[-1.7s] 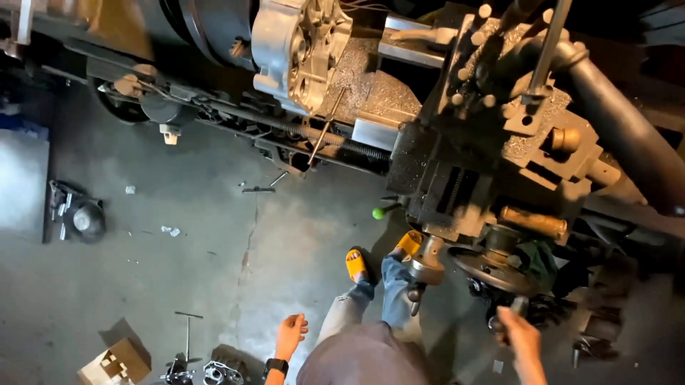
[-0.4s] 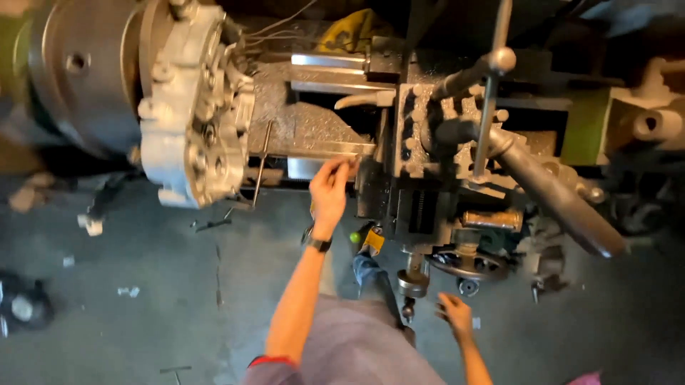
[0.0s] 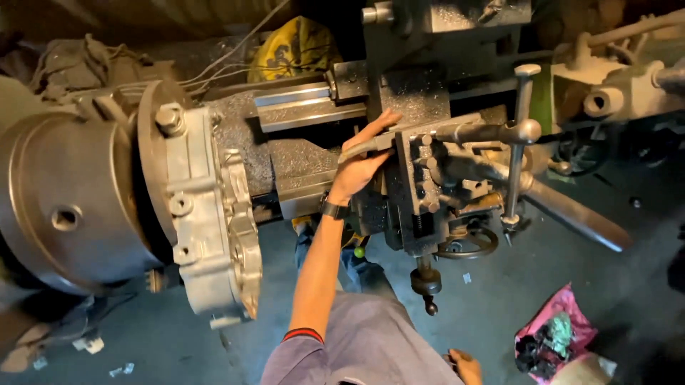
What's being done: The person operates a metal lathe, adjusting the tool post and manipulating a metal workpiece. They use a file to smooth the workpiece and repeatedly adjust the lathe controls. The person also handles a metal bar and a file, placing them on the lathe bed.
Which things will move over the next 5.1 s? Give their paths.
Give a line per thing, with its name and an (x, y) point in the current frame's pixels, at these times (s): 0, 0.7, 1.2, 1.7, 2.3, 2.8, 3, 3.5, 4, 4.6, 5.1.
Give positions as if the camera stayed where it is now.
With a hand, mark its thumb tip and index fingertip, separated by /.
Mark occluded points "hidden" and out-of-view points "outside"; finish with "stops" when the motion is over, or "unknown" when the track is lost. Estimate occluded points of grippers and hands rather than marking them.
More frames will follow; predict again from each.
lathe cutting tool with curved tip: (383, 140) (350, 116) (353, 265) (387, 366) (286, 357) outside outside outside outside outside outside
left hand: (395, 149)/(396, 118) (359, 128)/(352, 125) (351, 262)/(357, 245) (379, 376)/(386, 367) (295, 365)/(291, 370) outside outside outside outside outside outside
right hand: (450, 348)/(449, 351) (446, 338)/(444, 340) (471, 323)/(468, 321) (397, 348)/(399, 344) (315, 311)/(308, 299) outside outside outside outside outside outside

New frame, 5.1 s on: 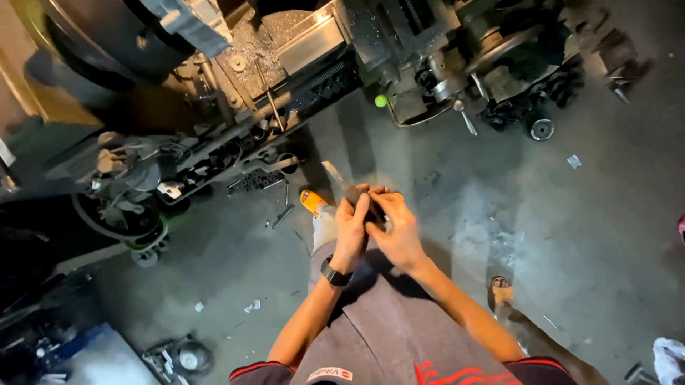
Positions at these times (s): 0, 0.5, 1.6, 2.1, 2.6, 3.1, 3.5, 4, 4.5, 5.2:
lathe cutting tool with curved tip: (355, 196) (394, 195) (403, 183) (392, 165) (397, 146) (326, 161) (330, 166) (326, 167) (333, 175) (313, 168)
bunch of flat metal shims: (377, 214) hidden hidden (359, 196) (267, 181) (260, 168) (292, 174) (279, 187) (273, 192) (270, 187)
left hand: (368, 193)/(372, 184) (403, 209)/(398, 192) (411, 196)/(405, 192) (346, 184)/(354, 184) (262, 163)/(273, 167) (267, 164)/(268, 165) (288, 174)/(291, 170) (283, 170)/(291, 174) (264, 161)/(267, 179) (261, 163)/(265, 178)
right hand: (368, 218)/(372, 193) (422, 217)/(418, 204) (414, 206)/(417, 199) (398, 182)/(404, 188) (368, 151)/(368, 148) (303, 165)/(307, 159) (302, 168)/(306, 167) (304, 175)/(306, 172) (312, 181)/(314, 178) (301, 185)/(312, 191)

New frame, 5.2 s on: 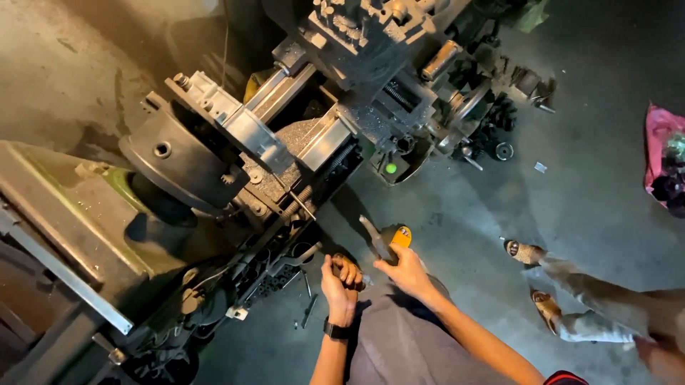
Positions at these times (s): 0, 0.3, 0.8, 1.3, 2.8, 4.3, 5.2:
lathe cutting tool with curved tip: (379, 242) (384, 245) (389, 247) (407, 250) (387, 257) (403, 236) (368, 260)
bunch of flat metal shims: (347, 274) (349, 272) (359, 264) (368, 266) (359, 272) outside (342, 276)
left hand: (329, 255)/(339, 267) (332, 249)/(344, 252) (357, 252)/(358, 242) (359, 264)/(359, 251) (352, 264)/(354, 252) outside (321, 262)/(325, 254)
right hand: (374, 261)/(385, 263) (375, 257)/(383, 254) (372, 263)/(377, 256) (385, 261)/(390, 261) (371, 272)/(377, 267) (389, 247)/(395, 250) (349, 277)/(349, 269)

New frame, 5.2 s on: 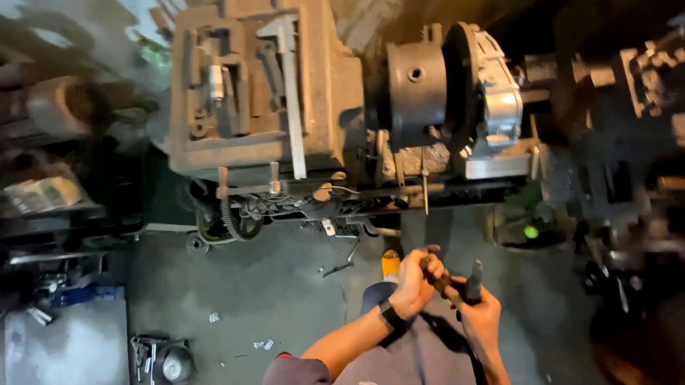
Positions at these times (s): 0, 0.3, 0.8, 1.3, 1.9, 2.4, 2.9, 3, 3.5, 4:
lathe cutting tool with curved tip: (473, 287) (487, 290) (484, 285) (482, 284) (472, 288) (508, 294) (579, 260) (595, 256) (661, 244) outside
bunch of flat metal shims: (437, 278) (453, 272) (452, 271) (449, 278) (432, 271) (460, 271) (553, 256) (573, 255) (636, 253) (626, 242)
left hand: (428, 252)/(437, 249) (455, 261)/(464, 255) (459, 276)/(459, 271) (451, 270)/(456, 268) (431, 244)/(429, 265) (455, 246)/(463, 259) (549, 235)/(558, 247) (580, 235)/(586, 242) (650, 248)/(644, 235) (619, 240)/(618, 232)
right hand: (445, 285)/(448, 278) (457, 283)/(461, 288) (455, 286)/(461, 289) (450, 288)/(456, 293) (455, 290)/(465, 303) (493, 293)/(498, 311) (557, 266)/(561, 269) (573, 264)/(577, 266) (638, 254)/(639, 255) outside

